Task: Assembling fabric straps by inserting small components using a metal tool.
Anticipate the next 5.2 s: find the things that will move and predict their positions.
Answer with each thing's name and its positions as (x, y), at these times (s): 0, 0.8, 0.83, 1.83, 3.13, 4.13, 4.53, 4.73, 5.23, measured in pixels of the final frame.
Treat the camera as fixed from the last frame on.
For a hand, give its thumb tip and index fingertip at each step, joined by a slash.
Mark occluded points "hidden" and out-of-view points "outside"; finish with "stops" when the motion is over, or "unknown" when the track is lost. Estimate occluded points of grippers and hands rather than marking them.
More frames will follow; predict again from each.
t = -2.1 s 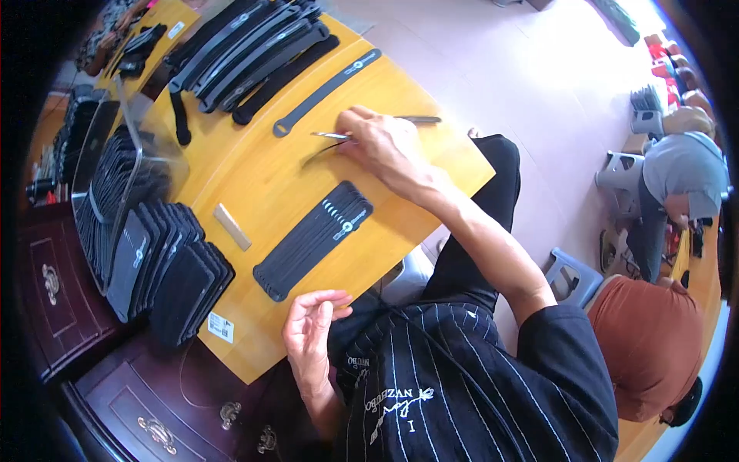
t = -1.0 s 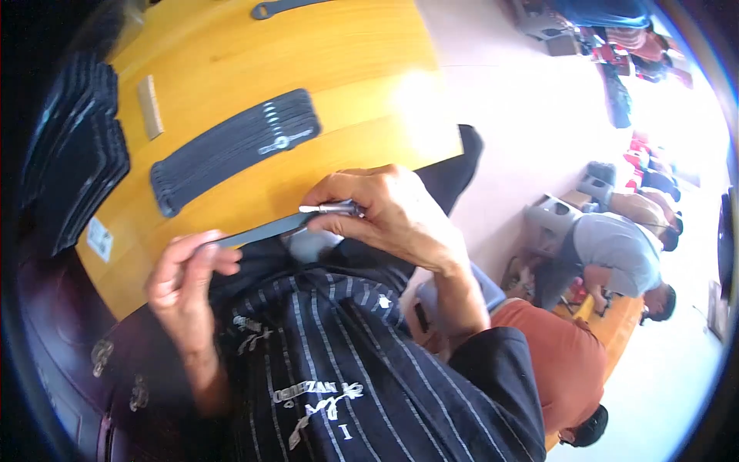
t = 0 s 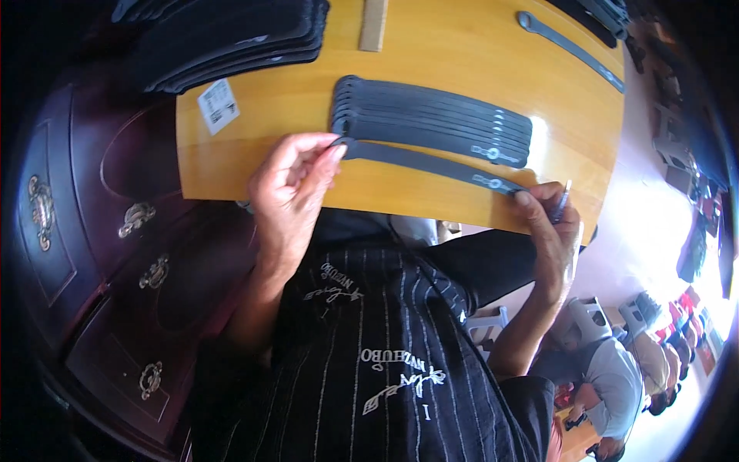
small pointed metal tool: (562, 202) (561, 194) (559, 193) (554, 187) (552, 178) (464, 144) (573, 50) (584, 72) (485, 236)
gray fabric strap with logo: (433, 164) (426, 152) (425, 150) (434, 150) stops
gray fabric strap with logo: (575, 50) (575, 50) (575, 50) (575, 50) (575, 50) (575, 50) (577, 53) (577, 79) (426, 219)
left hand: (339, 152)/(335, 138) (338, 136)/(330, 127) (337, 136)/(330, 128) (330, 136)/(321, 129) (333, 133)/(323, 126) (355, 113)/(369, 129) (371, 131)/(379, 134) (393, 173)/(402, 169) (365, 205)/(367, 187)
right hand: (523, 195)/(525, 198) (525, 180)/(525, 185) (523, 180)/(523, 185) (517, 169)/(518, 178) (516, 165)/(531, 181) (443, 142)/(450, 166) (566, 49)/(574, 44) (570, 72)/(575, 68) (472, 239)/(482, 230)

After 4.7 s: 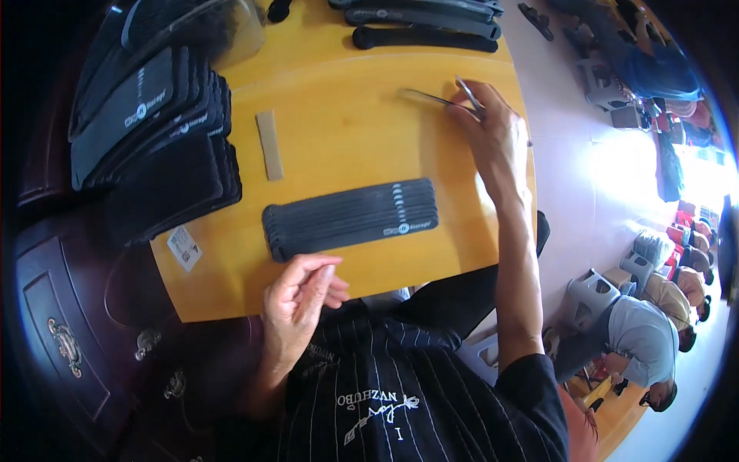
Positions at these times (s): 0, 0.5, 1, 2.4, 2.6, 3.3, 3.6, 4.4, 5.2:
small pointed metal tool: (471, 98) (427, 288) (480, 257) (475, 230) (471, 229) (462, 224) (472, 209) (341, 234) (498, 132)
gray fabric strap with logo: (468, 109) (369, 294) (365, 269) (355, 238) (356, 238) (356, 236) (359, 237) hidden (353, 233)
left hand: (329, 270)/(336, 262) (317, 300)/(314, 285) (285, 280)/(287, 265) (279, 248)/(270, 247) (278, 250)/(269, 250) (276, 250)/(267, 254) (282, 247)/(271, 249) (334, 252)/(322, 201) (336, 238)/(334, 191)
right hand: (457, 107)/(463, 98) (415, 295)/(422, 284) (447, 261)/(454, 262) (436, 229)/(445, 234) (430, 228)/(442, 232) (426, 223)/(442, 231) (433, 219)/(455, 221) (331, 244)/(360, 244) (455, 153)/(461, 155)

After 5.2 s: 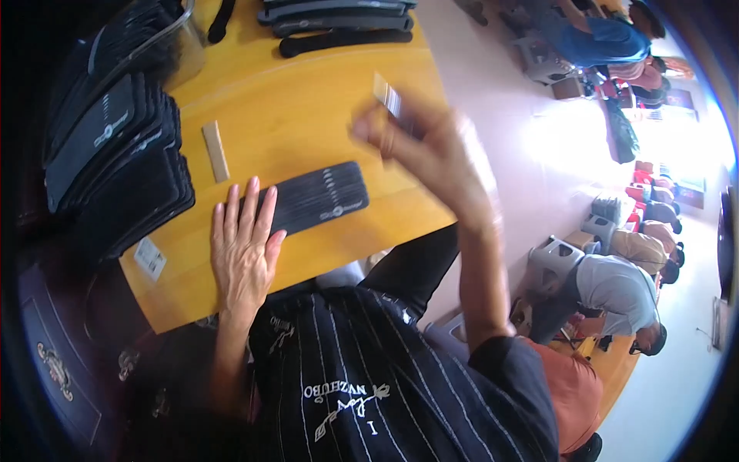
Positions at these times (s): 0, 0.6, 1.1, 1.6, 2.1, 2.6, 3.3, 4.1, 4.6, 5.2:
small pointed metal tool: (394, 103) (300, 78) (320, 172) (401, 165) (379, 174) (371, 181) (380, 169) (373, 402) (386, 241) hidden
gray fabric strap with logo: (304, 223) (304, 223) (304, 223) (304, 223) (304, 223) (304, 223) (301, 222) (304, 272) (307, 310) hidden
sheet of overlapping gray fabric straps: (298, 201) (298, 201) (298, 201) (298, 201) (298, 201) (298, 201) (294, 203) (272, 322) (295, 284) (277, 239)
left hand: (280, 232)/(272, 188) (258, 233)/(238, 188) (258, 237)/(238, 193) (334, 227)/(324, 173) (367, 204)/(351, 153) (276, 243)/(237, 196) (268, 260)/(232, 217) (184, 297)/(191, 246) (176, 285)/(207, 286) (161, 240)/(168, 249)
right hand: (356, 126)/(368, 131) (319, 139)/(341, 137) (298, 179)/(292, 203) (383, 165)/(383, 161) (366, 172)/(370, 157) (359, 184)/(370, 158) (350, 188)/(368, 160) (351, 354)/(333, 363) (374, 241)/(377, 237) (380, 206)/(374, 201)

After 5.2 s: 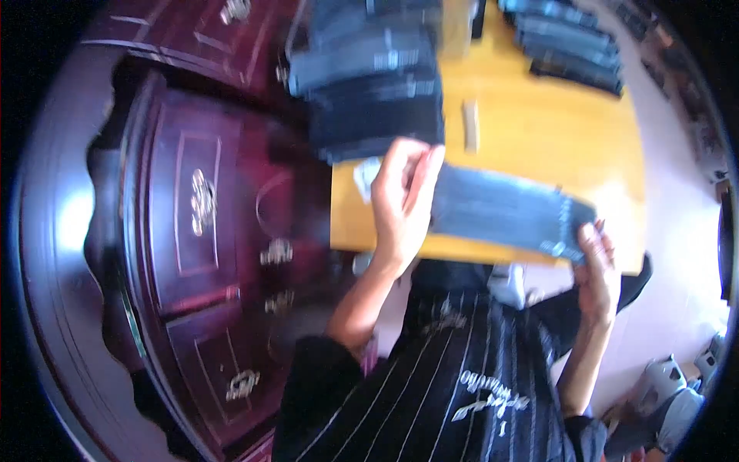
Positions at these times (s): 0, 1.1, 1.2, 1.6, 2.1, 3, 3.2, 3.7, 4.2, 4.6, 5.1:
small pointed metal tool: hidden (682, 168) (570, 219) (544, 241) (555, 230) (454, 95) (447, 100) (444, 86) (450, 85) (473, 74) (482, 142)
sheet of overlapping gray fabric straps: (510, 211) (448, 187) (438, 181) (459, 180) (448, 224) (365, 122) (365, 126) (366, 119) (369, 119) (366, 116) (361, 121)
left hand: (434, 157)/(433, 168) (432, 151)/(496, 143) (419, 152)/(485, 142) (452, 155)/(461, 110) (386, 202)/(380, 184) (305, 122)/(300, 117) (307, 124)/(301, 120) (308, 121)/(300, 119) (313, 119)/(305, 116) (303, 126)/(295, 110) (296, 142)/(297, 123)
right hand: (587, 223)/(582, 219) (629, 120)/(605, 98) (542, 196)/(530, 199) (509, 243)/(508, 237) (521, 231)/(516, 216) (424, 104)/(446, 89) (419, 105)/(441, 92) (415, 99)/(436, 90) (419, 98)/(443, 86) (435, 99)/(449, 90) (446, 137)/(445, 113)

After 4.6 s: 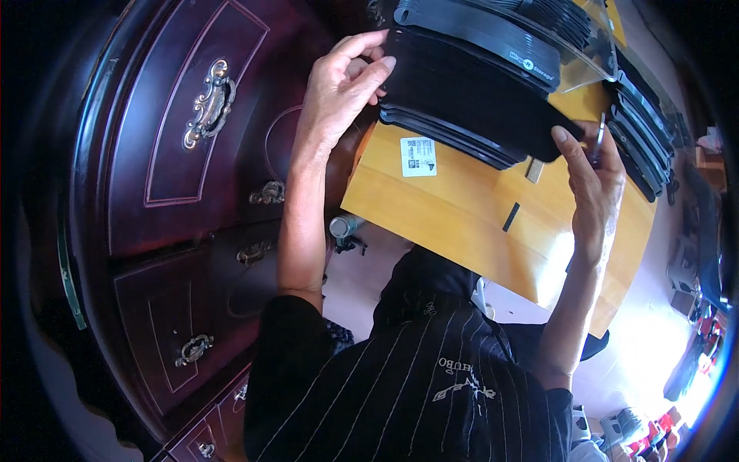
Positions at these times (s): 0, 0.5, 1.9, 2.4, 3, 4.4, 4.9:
small pointed metal tool: (599, 139) (570, 195) (574, 184) (603, 262) (600, 279) (588, 284) (597, 329)
narrow bundle of black and gray straps: (631, 170) (631, 170) (631, 170) (631, 170) (631, 170) (620, 184) (578, 328)
left hand: (395, 63)/(388, 39) (388, 78)/(393, 56) (406, 161)/(428, 127) unknown
right hand: (557, 133)/(564, 128) (539, 167)/(553, 148) (548, 168)/(550, 160) (598, 269)/(602, 259) (592, 281)/(598, 273) (584, 284)/(591, 276) (580, 349)/(598, 333)

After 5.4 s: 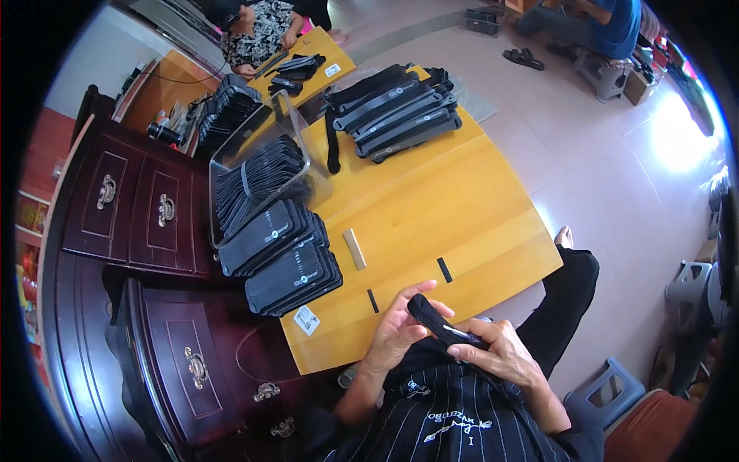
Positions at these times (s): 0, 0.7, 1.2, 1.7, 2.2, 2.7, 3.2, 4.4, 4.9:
small pointed metal tool: (464, 336) (468, 276) (399, 164) (459, 267) (483, 314) (523, 292) (512, 289) (492, 333) (498, 317)
narrow bundle of black and gray straps: (445, 327) (408, 316) (411, 310) (432, 297) (432, 318) (416, 304) (406, 288) (395, 356) (395, 335)
left hand: (427, 328)/(431, 283) (393, 295)/(417, 282) (410, 307)/(420, 298) (417, 303)/(415, 293) (437, 329)/(433, 306) (471, 380)/(475, 365) (469, 301)/(468, 279) (442, 355)/(434, 333) (460, 337)/(452, 316)
right hand: (452, 353)/(456, 337) (464, 287)/(471, 294) (402, 190)/(426, 177) (287, 348)/(295, 333) (463, 331)/(464, 296) (485, 304)/(486, 277) (479, 305)/(482, 281) (473, 347)/(470, 338) (481, 320)/(473, 313)

